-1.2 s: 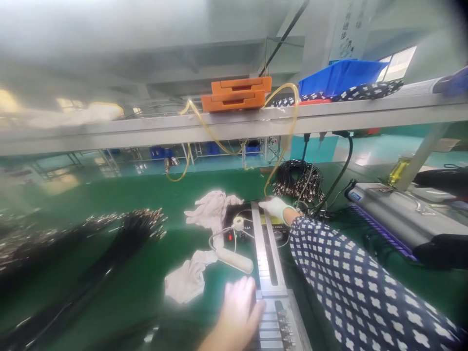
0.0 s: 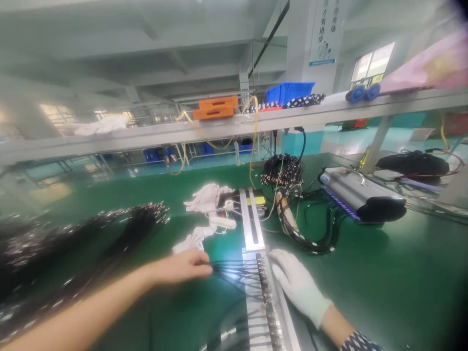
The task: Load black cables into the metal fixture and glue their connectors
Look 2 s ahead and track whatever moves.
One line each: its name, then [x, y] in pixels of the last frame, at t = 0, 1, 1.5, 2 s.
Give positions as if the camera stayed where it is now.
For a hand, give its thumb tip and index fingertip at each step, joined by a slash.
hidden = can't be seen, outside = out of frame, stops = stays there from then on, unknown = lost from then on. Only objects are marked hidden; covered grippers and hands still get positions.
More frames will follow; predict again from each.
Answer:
bundle of black cables: [228, 275] [228, 312] [228, 336] hidden

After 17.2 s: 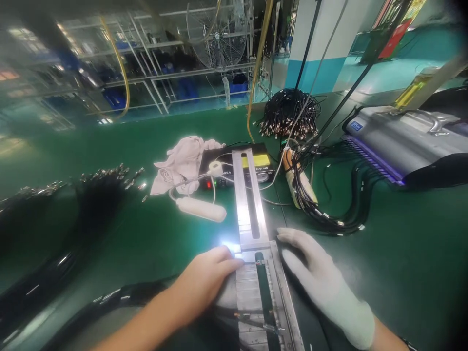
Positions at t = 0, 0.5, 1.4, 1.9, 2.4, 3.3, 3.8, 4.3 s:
bundle of black cables: [194, 302] [202, 308] [178, 310] [184, 304] [193, 301] [180, 300] [154, 318] [150, 332]
left hand: [228, 265]/[245, 266] [233, 268]/[245, 268] [219, 322]/[220, 317] [229, 271]/[232, 278] [241, 271]/[251, 277] [229, 286]/[247, 273] [178, 339]/[187, 344] outside
right hand: [287, 251]/[279, 241] [286, 251]/[278, 243] [289, 268]/[279, 261] [288, 264]/[279, 256] [288, 264]/[278, 256] [287, 263]/[279, 259] [291, 269]/[280, 263] [290, 270]/[280, 265]

